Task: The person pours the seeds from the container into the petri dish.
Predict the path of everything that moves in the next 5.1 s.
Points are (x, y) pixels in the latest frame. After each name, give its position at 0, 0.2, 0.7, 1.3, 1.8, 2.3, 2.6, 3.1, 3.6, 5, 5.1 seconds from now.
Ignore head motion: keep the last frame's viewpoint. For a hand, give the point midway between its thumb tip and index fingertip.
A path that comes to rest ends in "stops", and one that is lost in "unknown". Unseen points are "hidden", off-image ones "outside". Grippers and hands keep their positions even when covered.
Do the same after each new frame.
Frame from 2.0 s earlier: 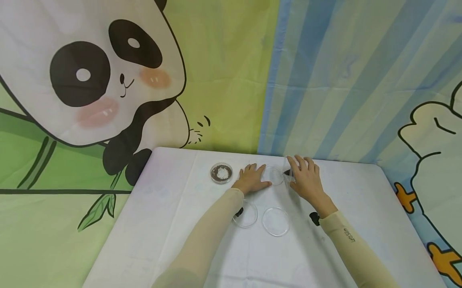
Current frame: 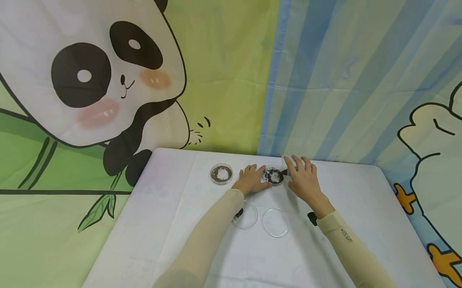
clear plastic seed container: (290, 170) (290, 170) (291, 170) (291, 170) (302, 170) (310, 171) (319, 172) (338, 179) (345, 187) stops
right hand: (287, 170) (287, 170) (287, 171) (291, 169) (305, 170) (318, 172) (327, 173) (344, 179) (351, 186) (340, 179) (332, 177)

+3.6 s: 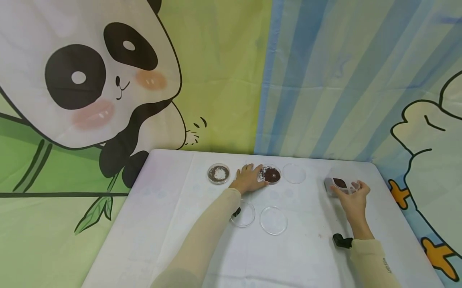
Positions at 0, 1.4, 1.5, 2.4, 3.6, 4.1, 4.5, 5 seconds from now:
right hand: (346, 183) (335, 176) (327, 175) (298, 174) (294, 174) (293, 175) (293, 175) (290, 171)

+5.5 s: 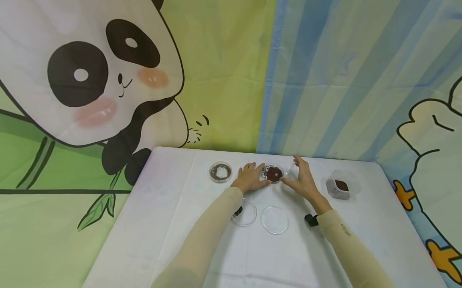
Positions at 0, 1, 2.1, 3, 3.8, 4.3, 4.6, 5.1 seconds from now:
clear petri dish lid: (288, 170) (277, 167) (271, 170) stops
right hand: (287, 167) (275, 163) (266, 167) (276, 168) (290, 196) (315, 190) (337, 184) (349, 185)

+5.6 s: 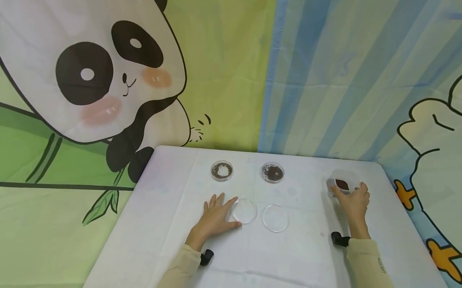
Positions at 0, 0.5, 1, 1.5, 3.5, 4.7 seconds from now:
clear plastic seed container: (342, 185) (341, 184) (328, 181) (313, 181) (267, 199) (263, 201)
right hand: (349, 185) (346, 184) (332, 181) (316, 182) (266, 198) (259, 202)

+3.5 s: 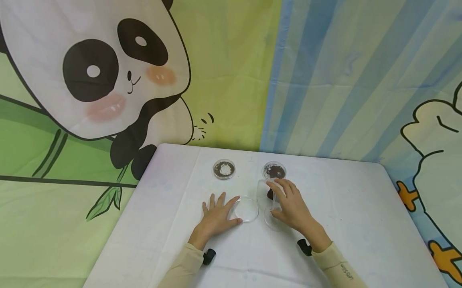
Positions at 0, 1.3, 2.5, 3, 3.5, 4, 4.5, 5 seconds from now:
clear plastic seed container: (269, 198) (265, 200) (263, 197) stops
right hand: (269, 197) (261, 201) (261, 199) (261, 200) stops

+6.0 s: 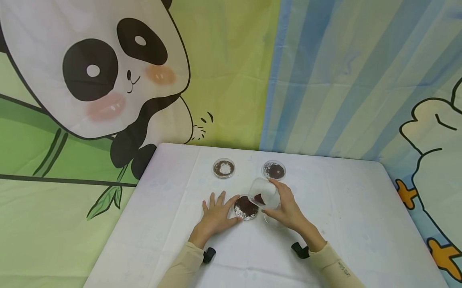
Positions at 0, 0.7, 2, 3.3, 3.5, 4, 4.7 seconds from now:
clear plastic seed container: (263, 194) (272, 191) (306, 176) (334, 182) stops
right hand: (265, 196) (275, 192) (310, 180) (338, 183) (338, 183) (341, 182) (308, 182)

